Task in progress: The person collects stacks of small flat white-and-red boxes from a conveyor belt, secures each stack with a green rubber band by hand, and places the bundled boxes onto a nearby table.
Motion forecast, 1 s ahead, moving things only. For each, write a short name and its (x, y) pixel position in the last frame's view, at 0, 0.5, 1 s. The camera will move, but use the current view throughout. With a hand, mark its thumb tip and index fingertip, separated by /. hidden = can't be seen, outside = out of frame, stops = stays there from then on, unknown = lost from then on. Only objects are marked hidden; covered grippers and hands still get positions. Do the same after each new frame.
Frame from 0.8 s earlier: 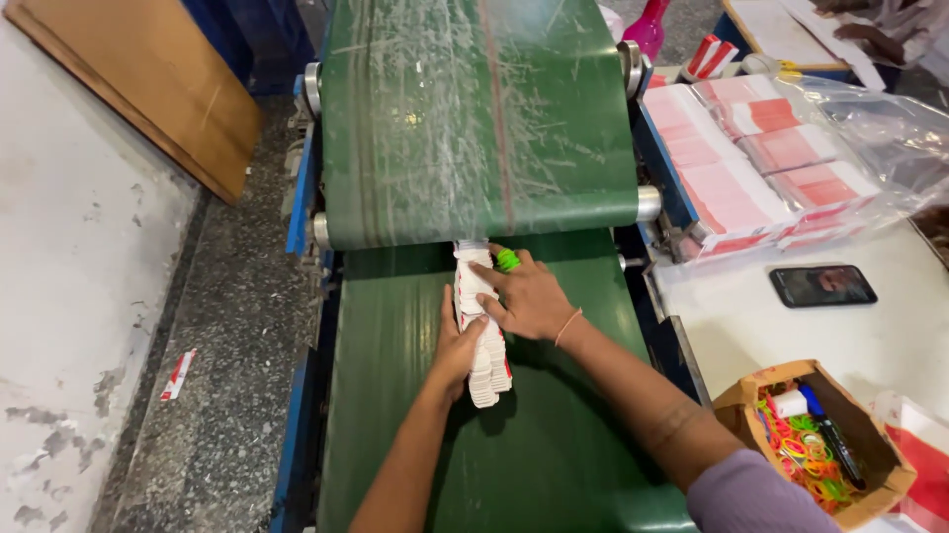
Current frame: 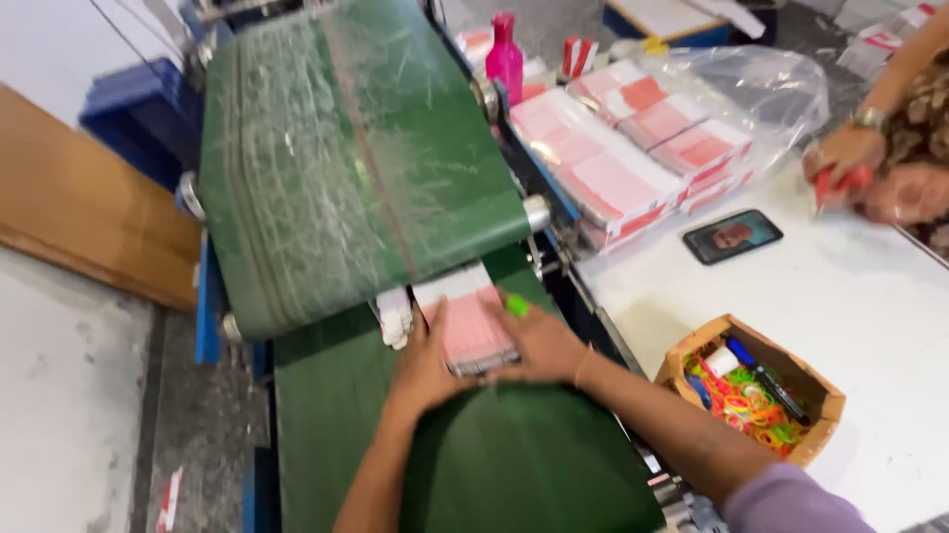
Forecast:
stack of flat white-and-red boxes: (467, 321) (475, 308) (496, 432)
left hand: (483, 385)/(446, 295) (492, 386)/(451, 292) (469, 408)/(471, 388)
right hand: (493, 385)/(491, 298) (462, 351)/(491, 268) (524, 446)/(501, 402)

